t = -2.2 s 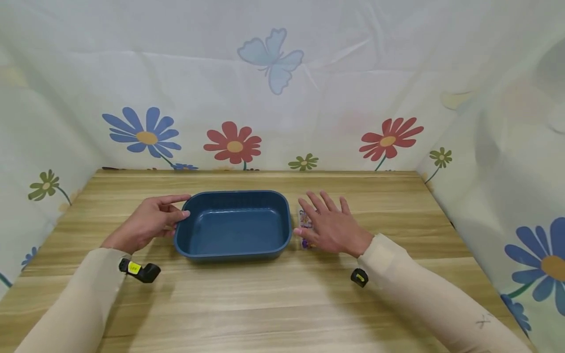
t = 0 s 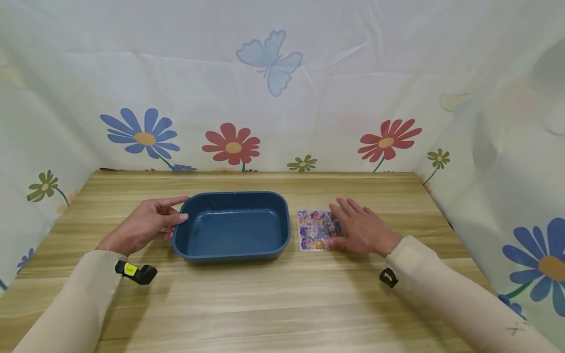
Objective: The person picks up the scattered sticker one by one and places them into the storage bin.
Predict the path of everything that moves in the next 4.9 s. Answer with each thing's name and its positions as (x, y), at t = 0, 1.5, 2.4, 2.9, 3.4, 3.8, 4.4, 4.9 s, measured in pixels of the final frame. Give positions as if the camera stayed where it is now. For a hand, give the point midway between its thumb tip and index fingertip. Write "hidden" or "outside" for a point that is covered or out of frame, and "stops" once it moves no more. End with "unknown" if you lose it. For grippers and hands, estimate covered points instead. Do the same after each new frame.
clear sticker sheet with colorful cartoon ponies: (320, 230) (320, 230) (320, 230) (320, 230) (332, 226) (332, 226) (335, 221) (337, 220)
right hand: (322, 222) (325, 218) (324, 216) (324, 218) (324, 216) (326, 214) (326, 211) (327, 206)

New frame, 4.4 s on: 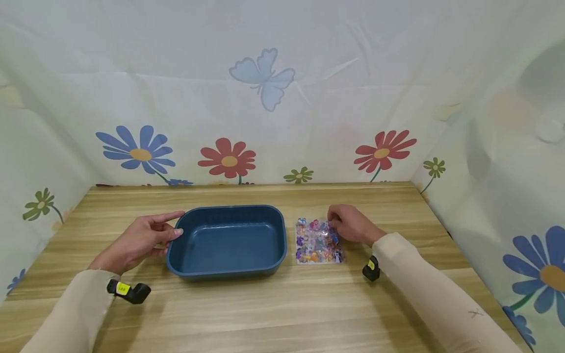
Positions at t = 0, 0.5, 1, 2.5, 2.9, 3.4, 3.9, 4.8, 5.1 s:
clear sticker sheet with colorful cartoon ponies: (319, 241) (319, 240) (320, 239) (323, 230) (317, 229) (310, 231) (298, 232) (285, 234) (280, 234)
right hand: (324, 222) (324, 217) (328, 215) (329, 204) (322, 205) (315, 205) (306, 207) (294, 209) (290, 209)

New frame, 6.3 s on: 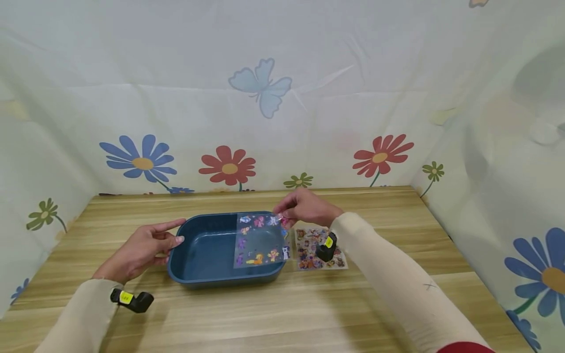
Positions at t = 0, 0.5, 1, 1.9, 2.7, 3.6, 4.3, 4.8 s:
clear sticker sheet with colorful cartoon ponies: (261, 239) (255, 240) (247, 240) (238, 240) (234, 244) (229, 247) stops
right hand: (273, 214) (267, 215) (259, 214) (250, 213) (245, 215) (240, 217) (240, 220) (240, 222)

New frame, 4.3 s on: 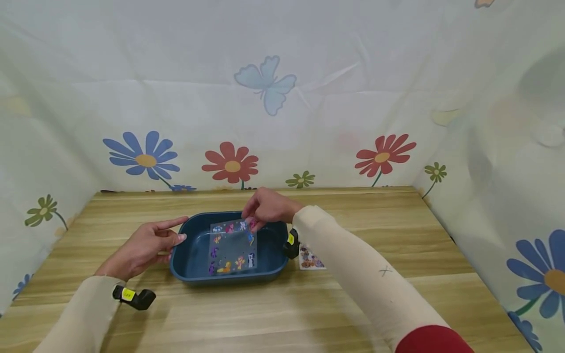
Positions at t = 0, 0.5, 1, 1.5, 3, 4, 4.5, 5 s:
right hand: (242, 218) (243, 220) (244, 222) (242, 227) (244, 228) (245, 228) (245, 227) (250, 230)

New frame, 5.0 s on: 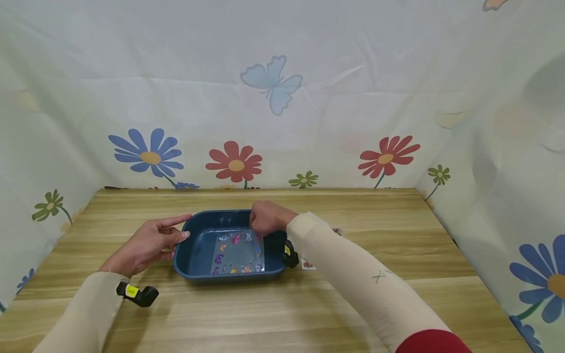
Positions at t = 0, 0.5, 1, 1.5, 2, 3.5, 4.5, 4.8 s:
right hand: (253, 229) (256, 228) (259, 229) (254, 226) (251, 223) (269, 214) (302, 213) (311, 215)

